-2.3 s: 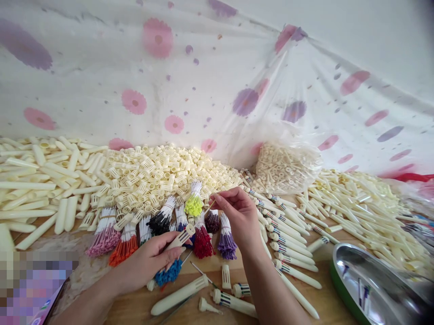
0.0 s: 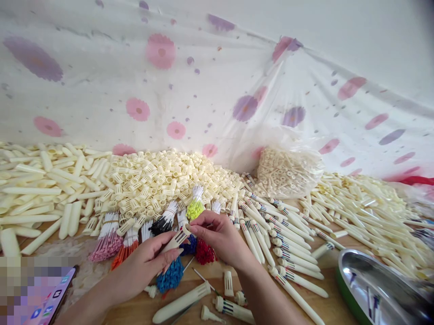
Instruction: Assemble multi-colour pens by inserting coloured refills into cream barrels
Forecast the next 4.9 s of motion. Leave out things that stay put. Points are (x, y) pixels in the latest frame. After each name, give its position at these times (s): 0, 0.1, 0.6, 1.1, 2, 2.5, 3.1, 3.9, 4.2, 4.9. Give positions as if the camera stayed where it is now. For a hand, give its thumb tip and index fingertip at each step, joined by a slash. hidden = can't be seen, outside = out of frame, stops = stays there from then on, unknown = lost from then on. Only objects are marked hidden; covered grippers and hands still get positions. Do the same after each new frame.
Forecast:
cream pen barrel with coloured refills: (174, 242) (174, 244) (160, 228) (156, 236) (156, 246) (158, 250) (160, 253) (166, 260) (166, 252) (170, 249)
blue metal tweezers: (183, 311) (183, 311) (183, 311) outside (192, 252) (191, 255) (190, 257) (196, 257) (200, 255) (193, 230)
left hand: (181, 249)/(186, 238) (181, 250)/(186, 237) (162, 234)/(166, 227) (165, 241)/(161, 235) (162, 252)/(161, 244) (161, 257)/(161, 247) (161, 259)/(164, 250) (166, 270)/(175, 258) (170, 260)/(174, 250) (176, 256)/(178, 244)
right hand: (188, 226)/(188, 231) (189, 229)/(188, 234) (199, 225)/(210, 242) outside/(182, 315) (197, 252)/(201, 254) (194, 259)/(196, 258) (194, 261)/(197, 262) (201, 260)/(200, 262) (205, 260)/(203, 252) (198, 228)/(197, 233)

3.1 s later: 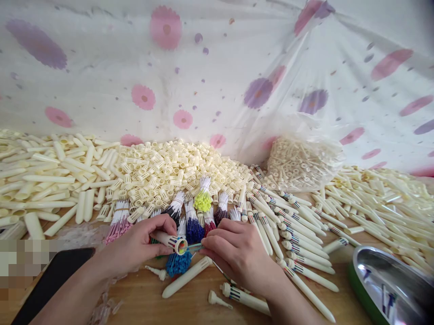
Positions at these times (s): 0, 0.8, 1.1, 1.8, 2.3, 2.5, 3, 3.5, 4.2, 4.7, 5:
cream pen barrel with coloured refills: (169, 241) (175, 248) (174, 240) (178, 237) (175, 239) (175, 241) (173, 242) (172, 243) (169, 243) (172, 244) (170, 241)
blue metal tweezers: (199, 247) (205, 248) (211, 246) (202, 220) (204, 217) (205, 231) (204, 242) (202, 246) (199, 250) (195, 249) (194, 252)
left hand: (170, 247)/(173, 238) (175, 257)/(183, 246) (178, 248)/(182, 239) (185, 244)/(186, 233) (184, 248)/(180, 237) (182, 248)/(176, 237) (187, 253)/(179, 240) (184, 256)/(175, 242) (181, 252)/(174, 242) stops
right hand: (203, 250)/(205, 251) (210, 251)/(208, 252) (214, 250)/(212, 243) (206, 218)/(205, 224) (209, 215)/(209, 221) (210, 236)/(206, 232) (201, 248)/(197, 241) (201, 253)/(197, 244) (199, 258)/(196, 246) (198, 257)/(191, 244) (199, 260)/(191, 243)

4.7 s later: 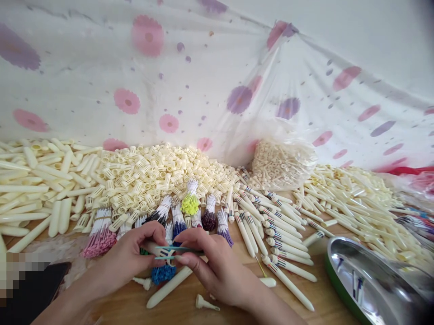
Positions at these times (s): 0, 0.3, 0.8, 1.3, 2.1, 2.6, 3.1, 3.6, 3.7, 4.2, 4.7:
cream pen barrel with coloured refills: (156, 250) (154, 247) (155, 244) (142, 232) (122, 222) (98, 270) (120, 283) (120, 290) (120, 290) (118, 292) (122, 291)
cream pen cap with stem: (143, 283) (143, 283) (143, 283) (143, 283) (143, 283) (136, 287) (143, 274) (141, 285) (138, 286) (142, 273) (144, 273)
blue metal tweezers: (176, 252) (175, 255) (168, 246) (192, 251) (159, 318) stops
left hand: (166, 257)/(158, 250) (164, 256)/(158, 249) (161, 249)/(158, 244) (148, 233)/(144, 231) (135, 226)/(122, 216) (108, 276)/(98, 264) (118, 293)/(132, 274) (122, 297)/(135, 280) (122, 298)/(135, 279) (123, 297)/(138, 277) (130, 293)/(137, 284)
right hand: (181, 260)/(174, 247) (180, 263)/(173, 246) (175, 252)/(169, 242) (175, 264)/(176, 260) (155, 284)/(168, 288) (142, 287)/(146, 284) (147, 282)/(152, 272) (131, 302)/(138, 283) (131, 296)/(140, 276) (142, 265)/(157, 280) (143, 256)/(155, 280)

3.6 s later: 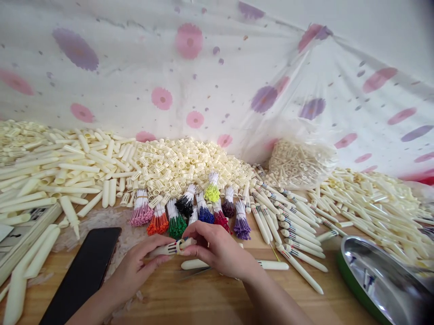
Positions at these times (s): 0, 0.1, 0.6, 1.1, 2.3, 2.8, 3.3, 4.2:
cream pen barrel with coloured refills: (165, 249) (164, 249) (165, 249) (166, 250) (175, 252) (177, 248) (177, 238) (181, 238)
cream pen cap with stem: (188, 243) (186, 243) (185, 237) (182, 239) (196, 228) (197, 223) (199, 220) (190, 211)
left hand: (167, 254)/(175, 244) (167, 255)/(174, 244) (169, 254)/(177, 242) (172, 252)/(175, 248) (177, 248)/(178, 267) (176, 243)/(180, 266) (176, 248)/(174, 251) (183, 254)/(183, 253)
right hand: (183, 252)/(183, 242) (182, 249)/(184, 238) (184, 231)/(194, 244) (182, 226)/(190, 246) (192, 215)/(204, 230) (197, 211)/(203, 226) (199, 208)/(206, 223) (192, 212)/(176, 227)

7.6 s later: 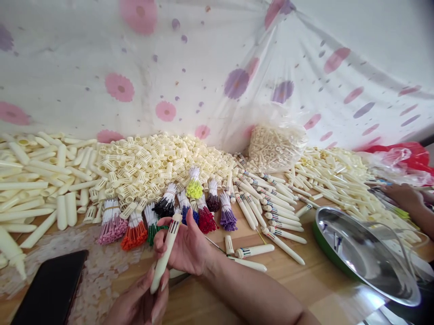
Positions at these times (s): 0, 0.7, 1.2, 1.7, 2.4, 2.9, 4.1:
right hand: (188, 204)/(162, 224) (183, 203)/(169, 222) (177, 223)/(162, 215) (227, 175)/(228, 162) (199, 205)/(208, 217) (160, 221)/(155, 221) (114, 248)/(105, 253)

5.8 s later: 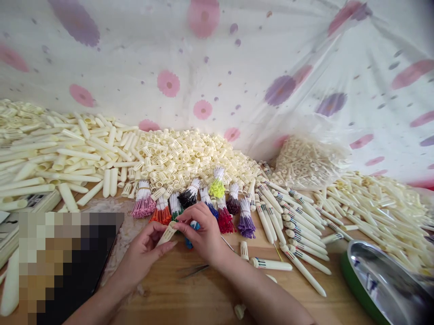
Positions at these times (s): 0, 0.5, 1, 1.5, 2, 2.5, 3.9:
empty cream slotted pen barrel: (165, 237) (166, 245) (167, 245) (168, 246) (170, 255) (172, 268) (140, 242)
left hand: (174, 242)/(169, 234) (176, 246)/(172, 240) (176, 248)/(172, 241) (178, 251)/(174, 242) (184, 257)/(178, 248) (188, 272)/(183, 261) (148, 220)/(144, 222)
right hand: (173, 224)/(176, 225) (175, 226)/(179, 232) (175, 231)/(178, 242) (178, 246)/(177, 241) (184, 250)/(183, 247) (192, 252)/(189, 257) (169, 216)/(163, 216)

